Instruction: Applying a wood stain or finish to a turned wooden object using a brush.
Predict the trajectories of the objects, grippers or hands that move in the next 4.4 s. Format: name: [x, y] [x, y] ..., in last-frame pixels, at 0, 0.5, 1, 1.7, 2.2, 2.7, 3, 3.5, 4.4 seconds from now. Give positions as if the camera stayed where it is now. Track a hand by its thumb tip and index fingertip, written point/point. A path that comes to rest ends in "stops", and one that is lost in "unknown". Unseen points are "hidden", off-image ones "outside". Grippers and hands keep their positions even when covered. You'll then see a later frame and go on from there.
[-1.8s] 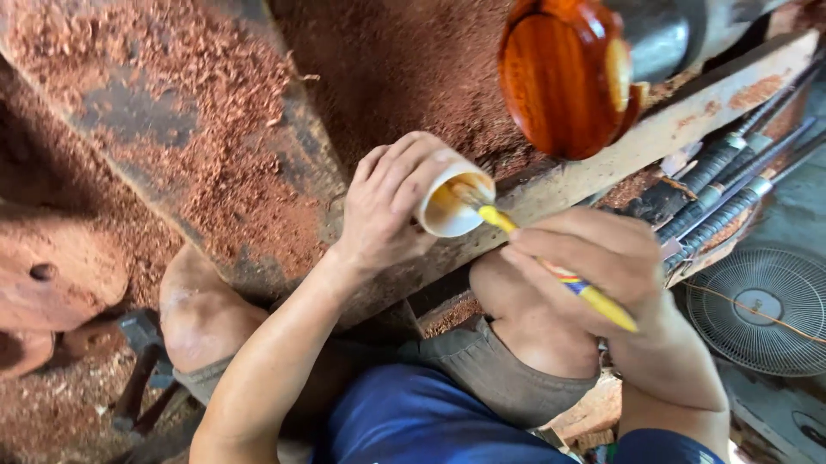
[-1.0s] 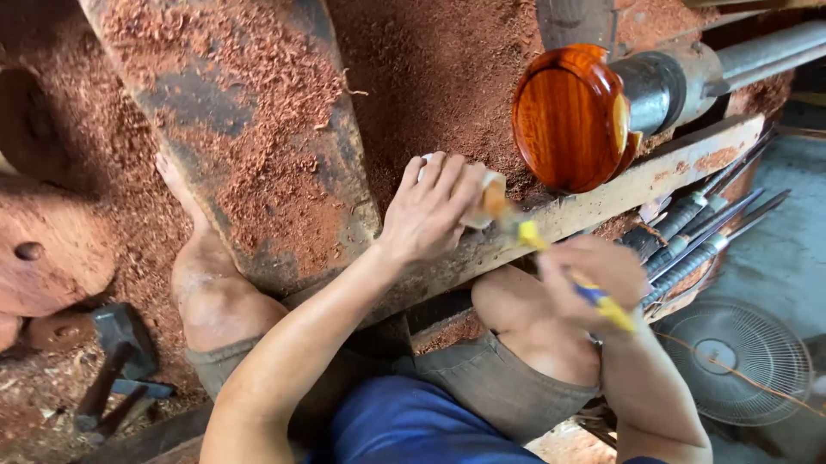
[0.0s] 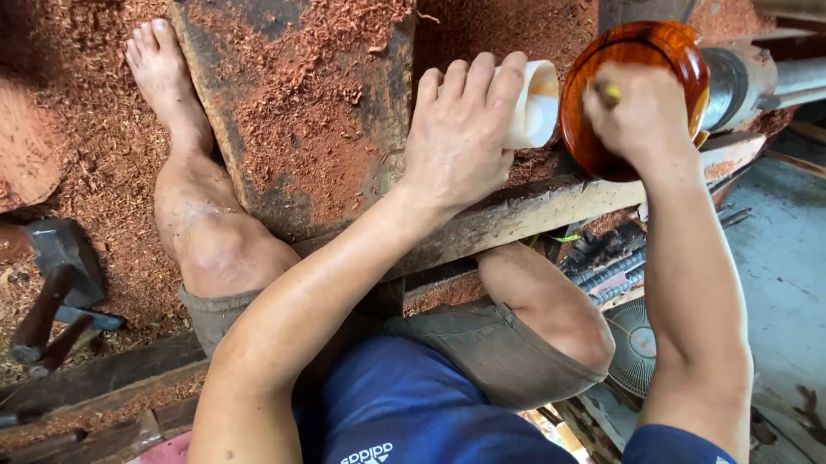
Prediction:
white plastic cup: [529, 104] [532, 105] [535, 98] [523, 105] [536, 109] [514, 75] [500, 90] [472, 73] [481, 165]
yellow and blue paintbrush: [609, 94] [596, 124] [642, 108] [657, 154] [661, 130] [718, 175] [750, 200] [714, 239] [779, 68]
left hand: [497, 144]/[511, 52] [499, 135]/[517, 47] [507, 139]/[519, 42] [503, 147]/[518, 48] [516, 144]/[527, 50] [502, 119]/[511, 33] [489, 127]/[503, 37] [471, 115]/[475, 27] [476, 177]/[496, 124]
right hand: [584, 94]/[594, 99] [580, 139]/[582, 132] [616, 114]/[623, 115] [640, 146]/[644, 148] [648, 139]/[646, 141] [725, 182]/[723, 191] [755, 193]/[740, 201] [725, 210]/[714, 224] [770, 72]/[782, 62]

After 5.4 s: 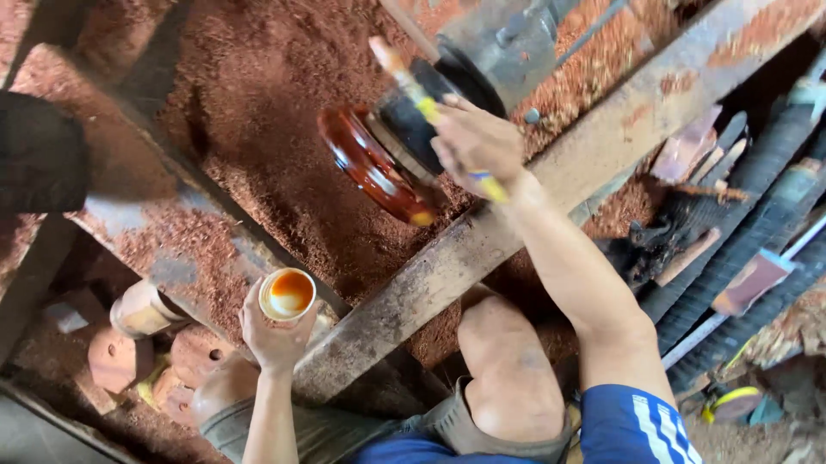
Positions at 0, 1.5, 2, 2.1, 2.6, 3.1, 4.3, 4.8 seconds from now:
white plastic cup: [287, 295] [367, 289] [371, 287] [372, 288] [373, 290] [370, 291] [371, 290] [365, 292]
yellow and blue paintbrush: [439, 121] [533, 199] [552, 191] [540, 214] [553, 187] [521, 182] [527, 171] [529, 158]
glossy turned wooden disc: [377, 165] [405, 148] stops
black metal lathe chuck: [423, 119] [465, 95] stops
left hand: [316, 299]/[261, 277] [389, 297]/[346, 267] [393, 295]/[351, 263] [393, 296]/[351, 264] [395, 298]/[355, 266] [392, 300]/[352, 267] [395, 300]/[353, 267] [391, 301]/[346, 268]
right hand: [439, 138]/[441, 126] [521, 200]/[528, 201] [531, 195]/[530, 199] [535, 205]/[533, 210] [526, 185]/[528, 192] [513, 179]/[520, 189] [512, 166]/[511, 173] [505, 154]/[507, 164]

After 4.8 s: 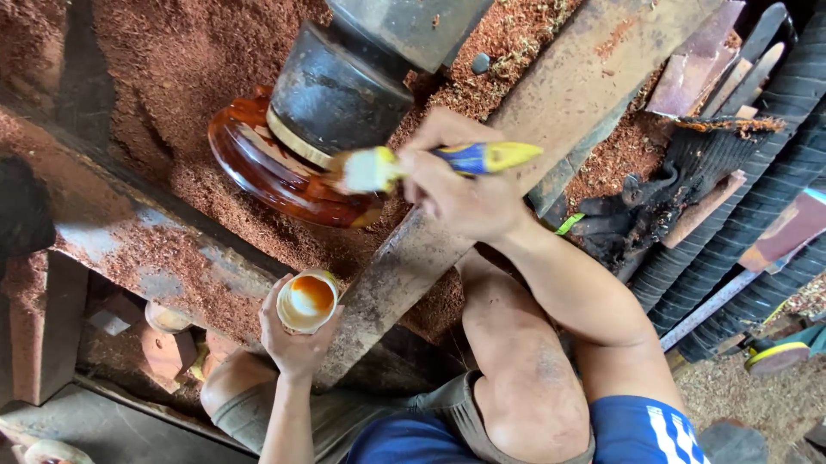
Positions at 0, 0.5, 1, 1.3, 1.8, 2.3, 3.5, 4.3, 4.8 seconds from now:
white plastic cup: [307, 302] [307, 305] [311, 308] [309, 307] [278, 314] [290, 312] [275, 319] [275, 305] [300, 297]
yellow and blue paintbrush: [431, 162] [385, 204] [350, 228] [457, 250] [274, 118] [221, 50] [364, 119] [417, 145] [449, 157]
left hand: [339, 306]/[283, 281] [333, 308]/[278, 285] [335, 310]/[283, 288] [334, 311]/[280, 291] [311, 314]/[247, 299] [316, 314]/[259, 295] [306, 322]/[245, 304] [303, 307]/[247, 287] [329, 299]/[271, 277]
right hand: [399, 162]/[404, 173] [369, 190]/[370, 198] [358, 226]/[352, 217] [435, 235]/[435, 235] [255, 104]/[278, 125] [223, 53]/[242, 62] [378, 111]/[388, 128] [406, 134]/[404, 137] [427, 163]/[421, 162]

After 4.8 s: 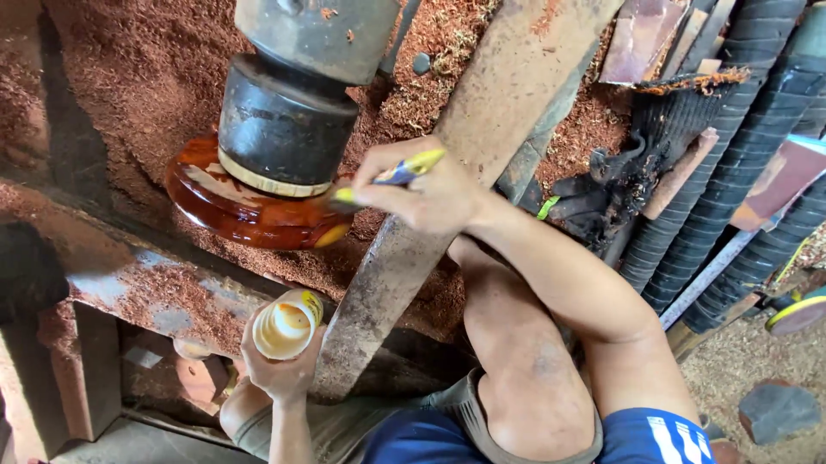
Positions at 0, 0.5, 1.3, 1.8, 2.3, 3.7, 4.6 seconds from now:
white plastic cup: [287, 326] [304, 320] [303, 310] [311, 304] [319, 303] [319, 307] [329, 307]
yellow and blue paintbrush: [379, 182] [392, 168] [409, 191] [421, 181] [443, 180] [455, 142] [482, 221]
left hand: [316, 324]/[256, 311] [330, 324]/[273, 307] [330, 311]/[273, 293] [340, 305]/[283, 288] [347, 306]/[292, 286] [348, 311]/[291, 292] [359, 309]/[302, 289]
right hand: [359, 191]/[355, 191] [373, 182]/[390, 192] [407, 195]/[405, 187] [419, 179]/[420, 179] [428, 174]/[434, 180] [422, 149]/[427, 155] [455, 227]/[453, 218]

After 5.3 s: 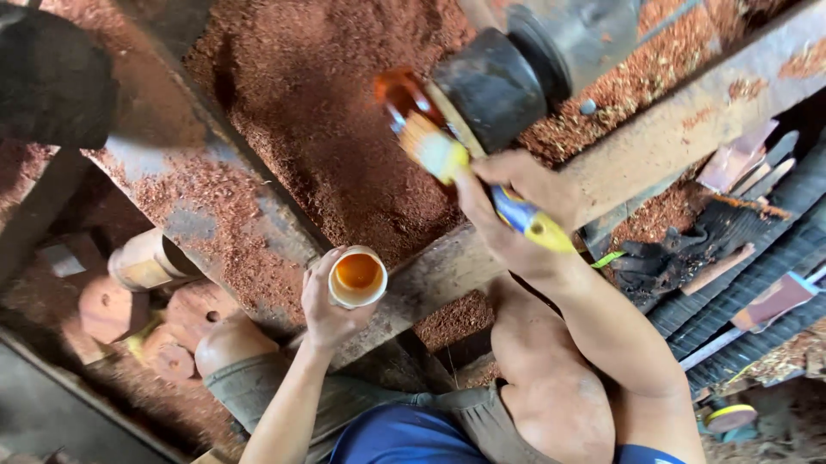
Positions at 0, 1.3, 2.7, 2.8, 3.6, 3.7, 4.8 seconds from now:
white plastic cup: [356, 278] [334, 261] [455, 254] [454, 253] [445, 283] [452, 283] [439, 291]
yellow and blue paintbrush: [485, 184] [440, 81] [535, 294] [527, 279] [611, 212] [581, 204] [584, 213]
glossy turned wooden disc: [413, 116] [411, 152] [425, 148] stops
black metal lathe chuck: [490, 88] [465, 117] [502, 93] stops
left hand: [376, 288]/[334, 253] [365, 277]/[324, 237] [465, 280]/[449, 235] [463, 279]/[450, 235] [471, 297]/[432, 252] [473, 298]/[433, 252] [452, 308]/[422, 260]
right hand: [477, 188]/[489, 185] [431, 93]/[436, 86] [503, 292]/[500, 267] [505, 295]/[496, 263] [617, 206]/[613, 212] [587, 195]/[588, 203] [563, 216]/[569, 196]

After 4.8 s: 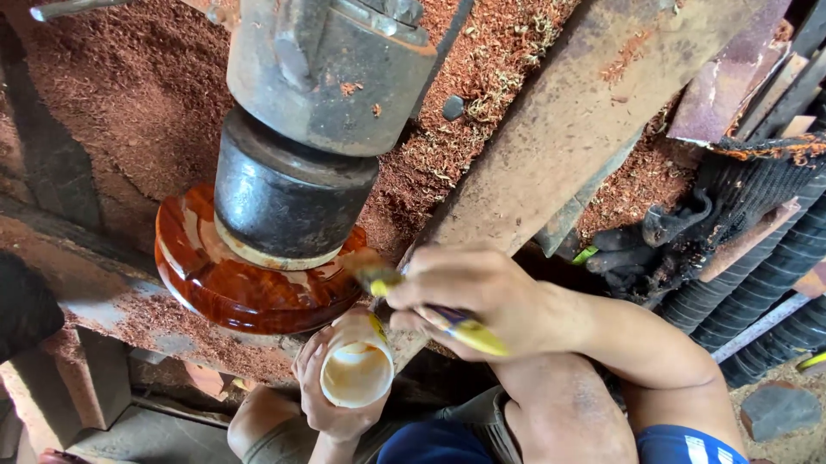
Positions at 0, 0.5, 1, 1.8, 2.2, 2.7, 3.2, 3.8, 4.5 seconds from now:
white plastic cup: [356, 363] [355, 369] [356, 365] [344, 372] [341, 371] [335, 380] [316, 387] [304, 384] [319, 383]
yellow and blue paintbrush: [426, 307] [401, 328] [467, 225] [468, 285] [411, 275] [478, 230] [417, 302] [349, 291] [384, 265]
left hand: [383, 366]/[320, 348] [388, 364]/[319, 349] [384, 362]/[319, 348] [379, 368]/[305, 355] [375, 364]/[301, 354] [366, 368]/[294, 370] [346, 382]/[275, 382] [355, 378]/[286, 367] [355, 383]/[279, 372]
right hand: [403, 318]/[399, 296] [373, 324]/[391, 323] [424, 225]/[430, 234] [440, 273]/[448, 283] [380, 277]/[403, 285] [455, 231]/[457, 231] [375, 290]/[380, 293] [305, 322]/[346, 320] [333, 292]/[375, 301]

